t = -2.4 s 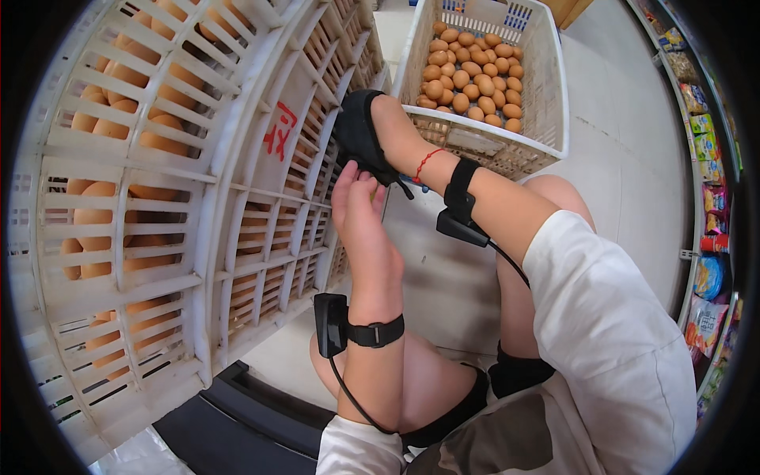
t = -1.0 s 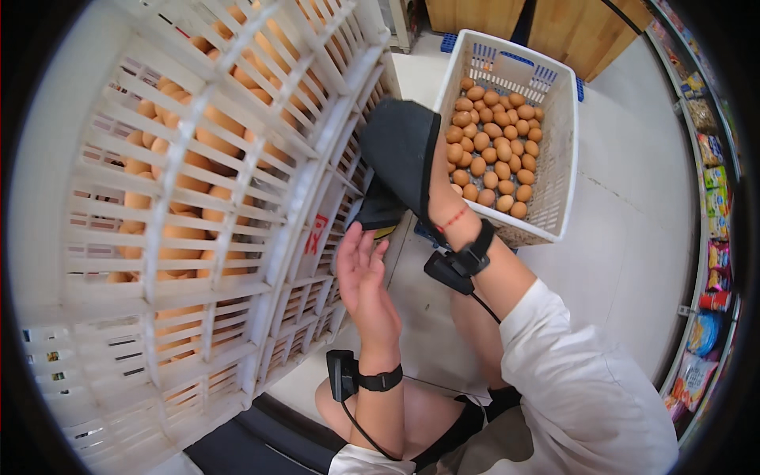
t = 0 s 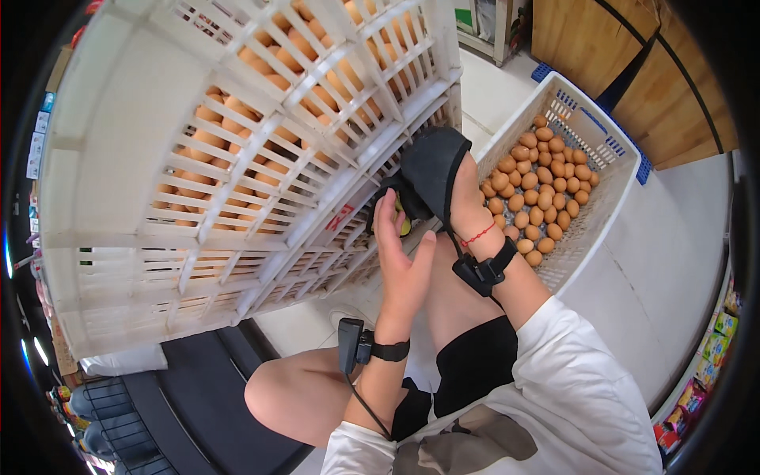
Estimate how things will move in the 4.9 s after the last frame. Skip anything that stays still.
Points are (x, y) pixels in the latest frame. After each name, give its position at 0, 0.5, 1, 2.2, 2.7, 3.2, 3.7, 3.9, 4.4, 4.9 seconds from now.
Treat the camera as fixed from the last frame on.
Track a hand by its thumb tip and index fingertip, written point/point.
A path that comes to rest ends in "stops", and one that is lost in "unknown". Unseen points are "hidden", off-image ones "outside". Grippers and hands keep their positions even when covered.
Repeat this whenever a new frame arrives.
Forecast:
dark gray cloth with yellow underside: (425, 176) (430, 176) (431, 179) (431, 181) (431, 186) (432, 187) (434, 184) (433, 188) (422, 188) (406, 180)
left hand: (428, 234)/(389, 189) (434, 228)/(397, 185) (434, 228)/(399, 185) (428, 228)/(398, 191) (429, 230)/(400, 195) (430, 227)/(402, 195) (431, 227)/(402, 194) (432, 228)/(403, 195) (398, 237)/(371, 209) (395, 241)/(357, 210)
right hand: (415, 165)/(412, 154) (422, 161)/(421, 149) (424, 157)/(426, 156) (424, 165)/(427, 165) (426, 167)/(433, 166) (425, 171)/(430, 171) (423, 173)/(426, 171) (425, 172)/(427, 170) (412, 185)/(418, 182) (399, 173)/(401, 161)

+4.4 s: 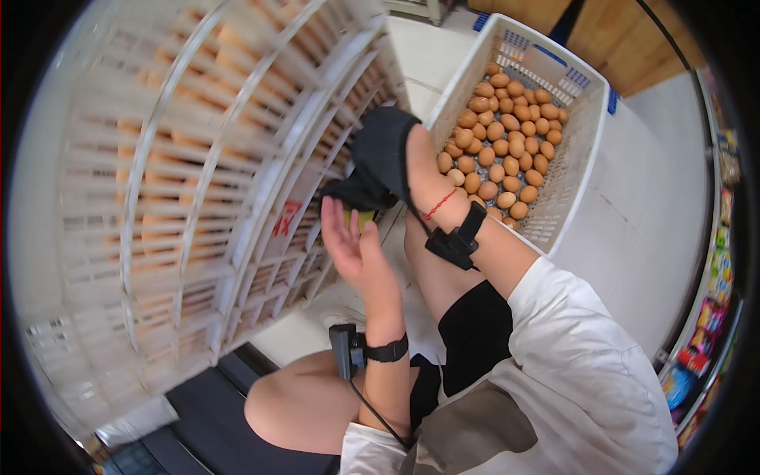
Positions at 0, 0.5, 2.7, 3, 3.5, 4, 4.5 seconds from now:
dark gray cloth with yellow underside: (378, 160) (357, 157) (382, 156) (392, 168) (382, 160) (382, 147) (411, 189)
left hand: (363, 223)/(326, 199) (361, 229)/(311, 204) (375, 221)/(321, 201) (377, 221)/(325, 201) (383, 214)/(331, 196) (382, 211)/(333, 192) (393, 220)/(356, 205)
right hand: (367, 160)/(373, 155) (349, 151)/(348, 138) (364, 144)/(364, 139) (387, 155)/(384, 150) (377, 148)/(379, 145) (374, 136)/(376, 136) (407, 182)/(406, 177)

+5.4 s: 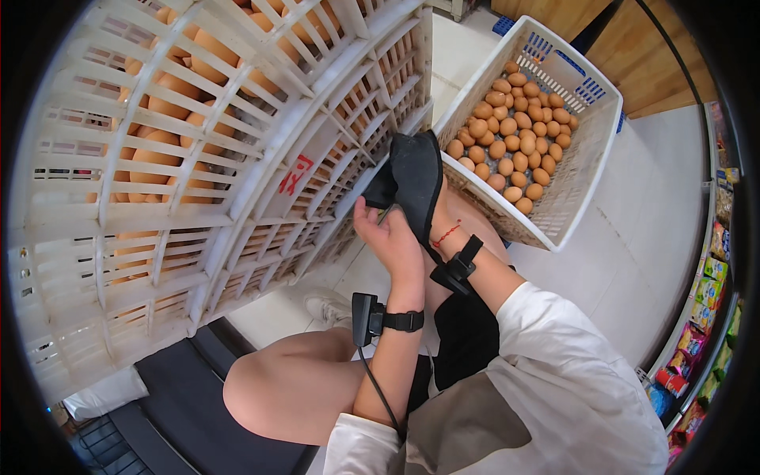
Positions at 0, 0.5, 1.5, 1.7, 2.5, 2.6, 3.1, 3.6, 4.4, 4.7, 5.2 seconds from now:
dark gray cloth with yellow underside: (410, 175) (393, 160) (363, 212) (348, 221) (348, 222) (357, 216) (348, 222) (354, 213) (375, 194) (375, 193) (363, 201)
left hand: (392, 211)/(361, 199) (380, 215)/(352, 203) (346, 255)/(332, 243) (344, 253)/(331, 242) (335, 252)/(322, 237) (332, 254)/(320, 240) (341, 249)/(327, 236) (338, 250)/(322, 239) (343, 251)/(330, 238) (348, 246)/(336, 233) (349, 245)/(339, 233)
right hand: (395, 169)/(397, 148) (392, 159)/(391, 144) (369, 205)/(354, 193) (356, 223)/(342, 210) (359, 223)/(349, 209) (370, 214)/(359, 197) (350, 227)/(341, 211) (353, 217)/(352, 207) (382, 186)/(374, 170) (388, 186)/(391, 184) (377, 196)/(381, 196)

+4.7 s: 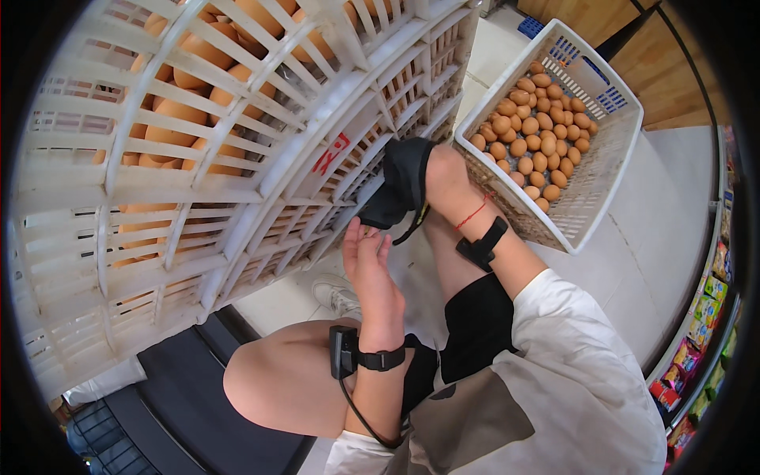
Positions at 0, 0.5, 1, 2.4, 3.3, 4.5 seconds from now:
dark gray cloth with yellow underside: (400, 180) (387, 188) (391, 189) (445, 186) (442, 207) (429, 170)
left hand: (372, 233)/(356, 219) (373, 232)/(359, 220) (377, 229)/(363, 216) (370, 231)/(357, 216) (369, 233)/(359, 221) (399, 225)/(390, 208)
right hand: (412, 175)/(415, 172) (400, 184)/(405, 184) (403, 186)/(403, 179) (451, 186)/(442, 161) (449, 185)/(440, 165) (428, 177)/(425, 165)

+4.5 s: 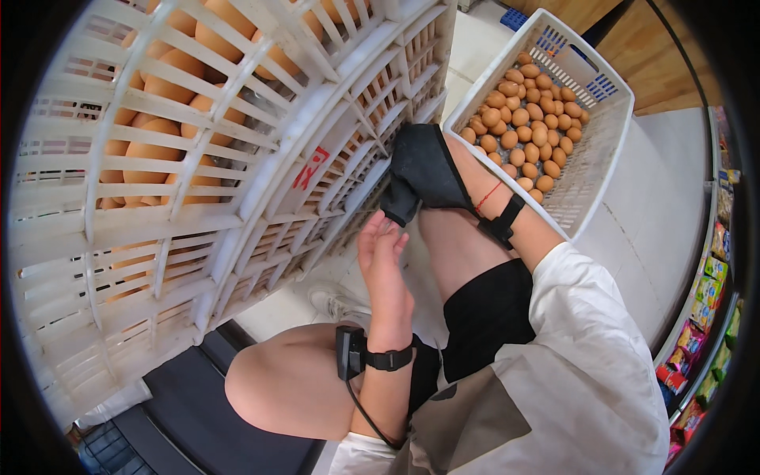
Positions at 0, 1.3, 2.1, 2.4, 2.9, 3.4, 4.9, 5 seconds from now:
dark gray cloth with yellow underside: (419, 170) (423, 169) (406, 182) (413, 180) (395, 192) (400, 184) (402, 183) (391, 185)
left hand: (391, 229)/(381, 212) (414, 228)/(404, 197) (381, 230)/(373, 219) stops
right hand: (418, 177)/(415, 165) (409, 176)/(406, 169) (411, 180)/(412, 168) (416, 180)/(414, 167) (412, 186)/(409, 180) (419, 184)/(422, 181) (418, 187)/(423, 183) (409, 195)/(415, 190)

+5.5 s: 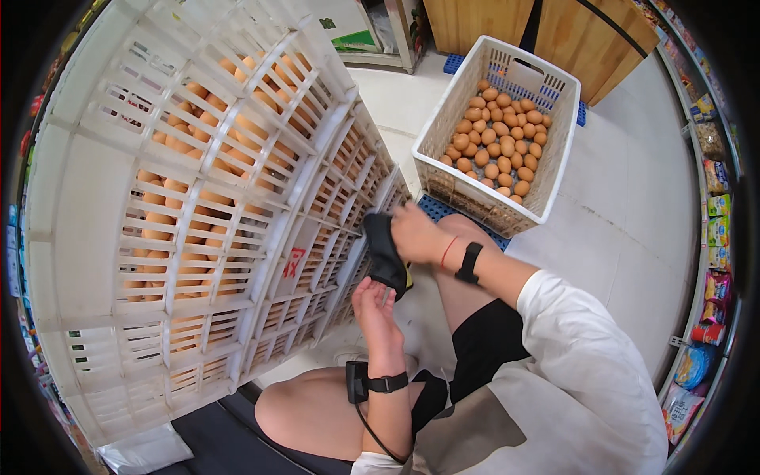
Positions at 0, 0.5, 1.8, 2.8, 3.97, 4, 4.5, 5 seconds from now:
dark gray cloth with yellow underside: (382, 252) (376, 248) (376, 245) (377, 252) (387, 246) (387, 246) (391, 240) (375, 237)
left hand: (371, 286)/(365, 278) (372, 285)/(367, 278) (382, 280)/(376, 272) (384, 284)/(379, 274) (385, 284)/(380, 275) (384, 285)/(379, 276) (380, 296)/(374, 285) (378, 296)/(373, 285)
right hand: (397, 249)/(402, 243) (393, 251)/(399, 246) (394, 244)/(397, 241) (392, 247)/(397, 246) (400, 232)/(404, 230) (400, 231)/(401, 228) (396, 225)/(387, 212) (379, 242)/(383, 234)

